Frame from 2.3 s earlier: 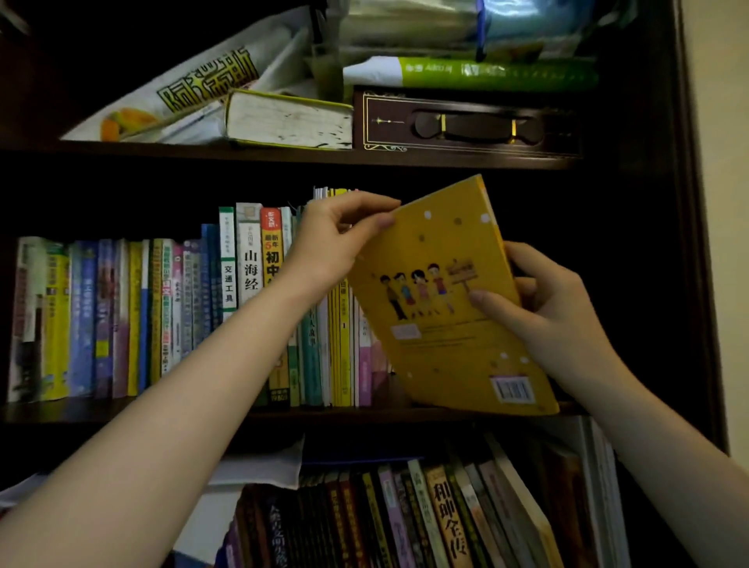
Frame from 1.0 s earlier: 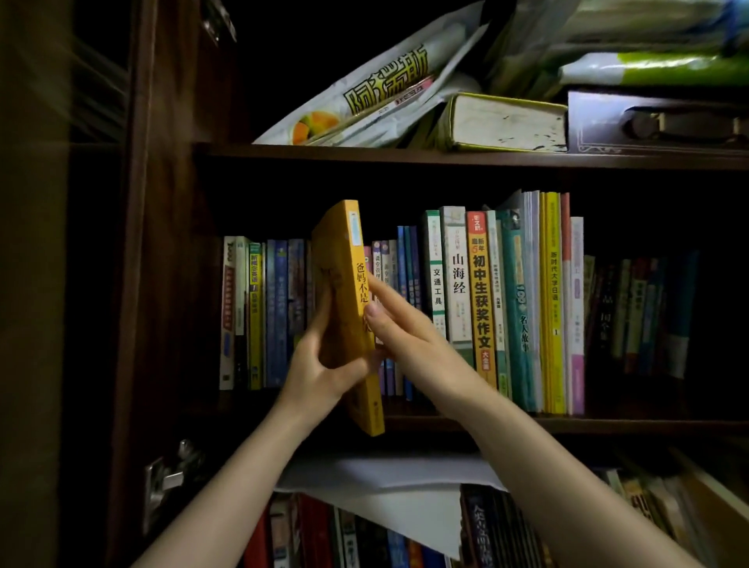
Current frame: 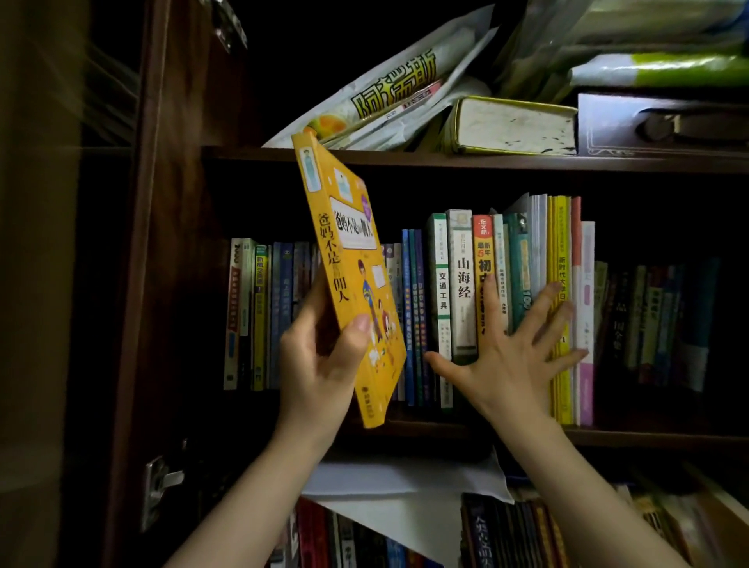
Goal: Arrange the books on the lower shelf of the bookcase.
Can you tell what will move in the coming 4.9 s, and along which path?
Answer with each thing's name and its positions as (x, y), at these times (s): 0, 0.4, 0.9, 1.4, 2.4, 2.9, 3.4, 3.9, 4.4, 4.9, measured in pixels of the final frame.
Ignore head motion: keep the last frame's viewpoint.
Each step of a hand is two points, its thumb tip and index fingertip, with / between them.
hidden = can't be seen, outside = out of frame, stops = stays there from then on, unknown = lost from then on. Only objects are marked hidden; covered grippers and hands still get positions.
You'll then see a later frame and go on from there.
yellow paperback with cartoon children: (353, 281) (374, 268) (384, 266) (409, 280) (465, 291) (532, 292) (543, 329) (539, 292) (499, 281) (490, 316)
bunch of tall white, orange, teal and yellow books: (510, 310) (510, 310) (510, 310) (512, 311) (517, 311) (558, 312) stops
left hand: (368, 315)/(368, 277) (379, 304)/(383, 272) (392, 299)/(391, 261) (434, 309)/(421, 268) (505, 343)/(471, 296) (587, 345)/(526, 292) (596, 406)/(508, 314) (591, 363)/(515, 290) (551, 335)/(503, 295) (525, 356)/(489, 310)
right hand: (423, 354)/(496, 273) (425, 354)/(497, 272) (427, 363)/(500, 274) (495, 353)/(595, 280) (542, 338)/(581, 287) (585, 347)/(611, 282) (586, 356)/(608, 290) (588, 354)/(611, 292) (585, 353)/(612, 291) (589, 357)/(627, 288)

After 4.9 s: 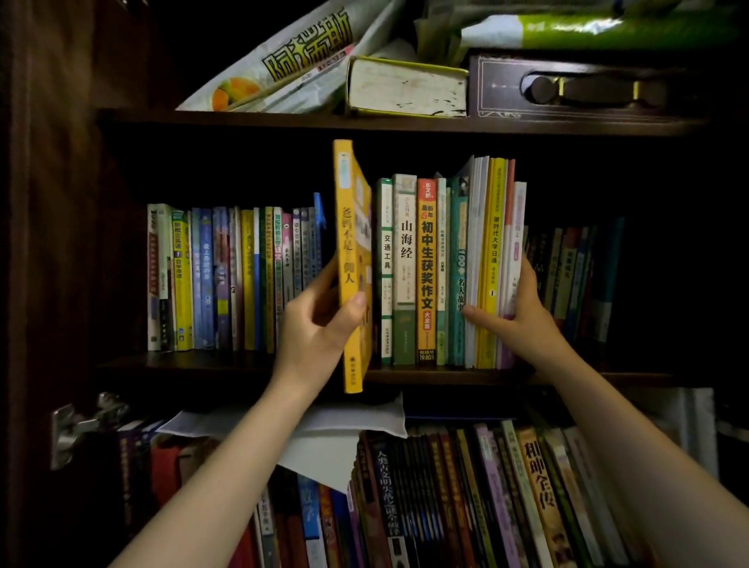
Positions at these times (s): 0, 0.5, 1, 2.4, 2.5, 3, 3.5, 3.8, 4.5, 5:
yellow paperback with cartoon children: (352, 267) (340, 272) (349, 271) (373, 253) (372, 249) (381, 247) (377, 238) (370, 239) (338, 238) (339, 263)
bunch of tall white, orange, teal and yellow books: (451, 267) (438, 266) (428, 268) (443, 255) stops
left hand: (368, 299)/(364, 264) (356, 304)/(359, 289) (375, 303)/(373, 272) (334, 265)/(343, 230) (342, 261)/(353, 226) (355, 232)/(356, 208) (351, 238)/(334, 187) (349, 252)/(335, 193) (346, 271)/(335, 211) (334, 258)/(332, 197)
right hand: (461, 306)/(512, 245) (452, 306)/(493, 248) (456, 324)/(496, 246) (400, 329)/(423, 292) (401, 324)/(423, 286) (399, 318)/(415, 286) (398, 310)/(418, 274) (395, 310)/(415, 270) (363, 309)/(379, 257) (355, 331)/(368, 279)

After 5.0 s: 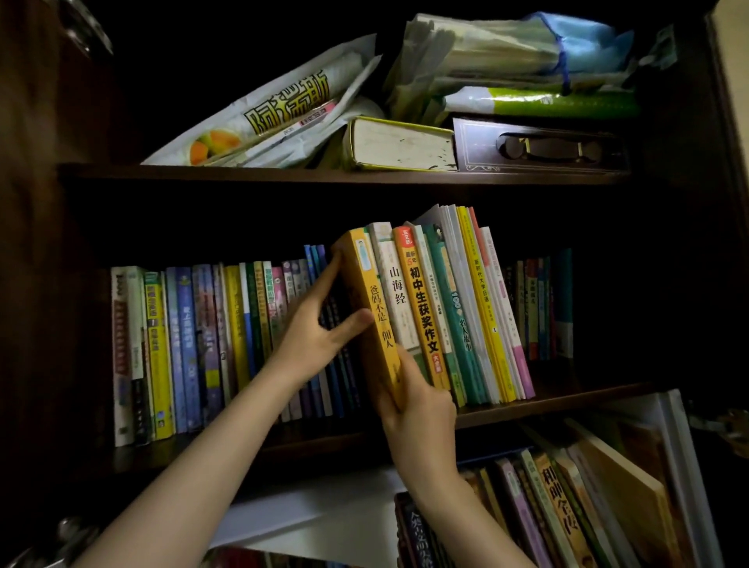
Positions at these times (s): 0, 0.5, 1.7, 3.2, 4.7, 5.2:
yellow paperback with cartoon children: (372, 316) (374, 326) (365, 327) stops
bunch of pink, pale blue and cream books: (519, 304) (519, 304) (519, 304) (519, 304) (481, 315) (488, 315)
left hand: (376, 313)/(344, 248) (389, 313)/(354, 254) (396, 363)/(356, 287) (495, 322)/(472, 271) (506, 323)/(485, 279) (504, 323)/(488, 277)
right hand: (381, 385)/(390, 328) (417, 392)/(444, 319) (480, 384)/(476, 317) (530, 364)/(508, 319) (480, 283)/(479, 259) (485, 280)/(487, 259)

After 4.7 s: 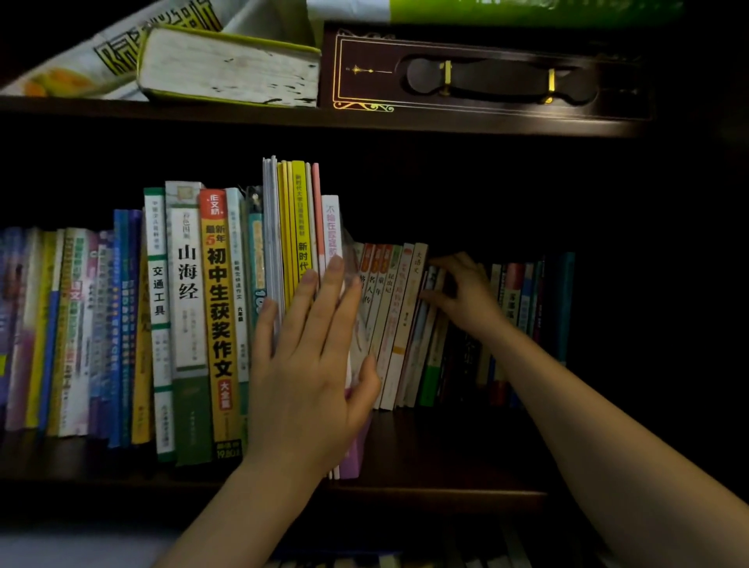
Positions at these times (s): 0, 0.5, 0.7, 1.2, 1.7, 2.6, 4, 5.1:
bunch of pink, pale blue and cream books: (420, 334) (422, 336) (426, 337) (441, 343) (458, 348) (389, 344) (373, 349) (373, 349)
left hand: (368, 351)/(348, 278) (366, 350)/(351, 277) (366, 350)/(351, 280) (364, 354)/(355, 281) (365, 371)/(353, 300) (351, 326)/(345, 262) (372, 311)/(367, 253) (370, 309)/(368, 256)
right hand: (421, 289)/(429, 258) (421, 286)/(434, 257) (434, 281)/(440, 254) (406, 332)/(463, 279) (457, 329)/(487, 290) (355, 338)/(376, 277) (478, 323)/(505, 270) (453, 295)/(462, 261)

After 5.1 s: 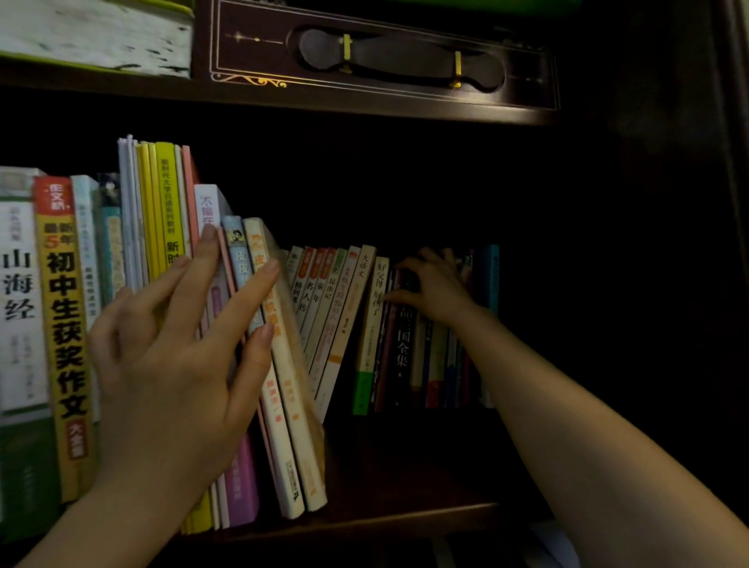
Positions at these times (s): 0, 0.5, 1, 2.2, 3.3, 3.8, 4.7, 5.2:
bunch of maroon, black, beige and blue books: (405, 340) (409, 341) (406, 329) (339, 362) (318, 355) (323, 355) (330, 356) (330, 356)
left hand: (262, 318)/(261, 255) (261, 320)/(259, 253) (263, 321)/(258, 254) (260, 321)/(262, 257) (255, 320)/(258, 248) (261, 324)/(265, 252) (321, 346)/(333, 286) (321, 346)/(334, 286)
right hand: (383, 294)/(392, 258) (386, 288)/(410, 274) (396, 292)/(427, 254) (308, 287)/(361, 217) (290, 440)/(329, 327) (318, 421)/(345, 329) (445, 328)/(475, 288) (430, 326)/(468, 303)

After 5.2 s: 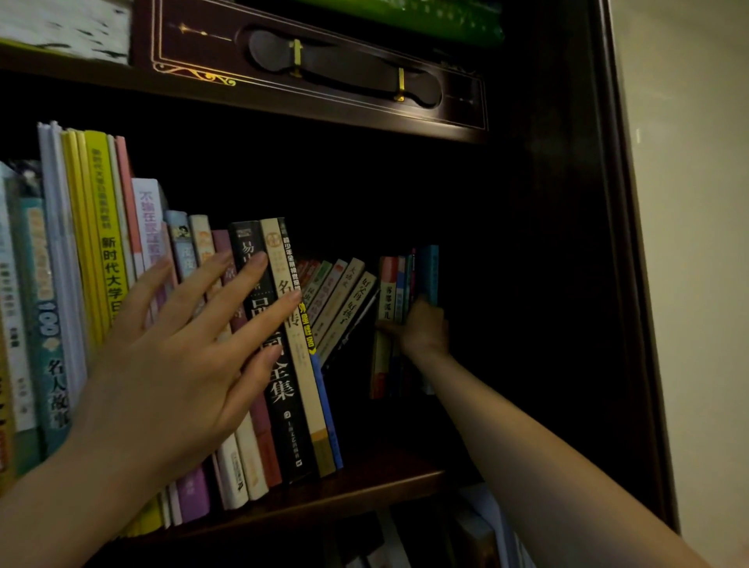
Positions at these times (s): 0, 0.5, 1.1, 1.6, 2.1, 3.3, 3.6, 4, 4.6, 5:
bunch of cream-red, blue, green and pink books: (394, 326) (398, 324) (419, 329) (361, 341) (346, 339) (354, 341) stops
bunch of cream paperbacks with red and green marks: (337, 307) (337, 307) (337, 307) (337, 307) (337, 307) (337, 307) (337, 307) (412, 304) (408, 284) (380, 263)
left hand: (273, 342)/(285, 284) (270, 341)/(283, 285) (269, 343)/(281, 286) (268, 341)/(279, 267) (275, 328)/(295, 256) (343, 342)/(358, 287) (346, 343)/(357, 288) (380, 344)/(352, 300) (389, 267)/(359, 214) (379, 272)/(344, 196)
right hand: (376, 322)/(411, 299) (375, 332)/(416, 301) (401, 346)/(443, 295) (335, 371)/(392, 275) (325, 384)/(356, 312) (392, 320)/(423, 285) (378, 306)/(420, 280) (395, 304)/(427, 290) (386, 299)/(400, 288) (365, 287)/(373, 270)

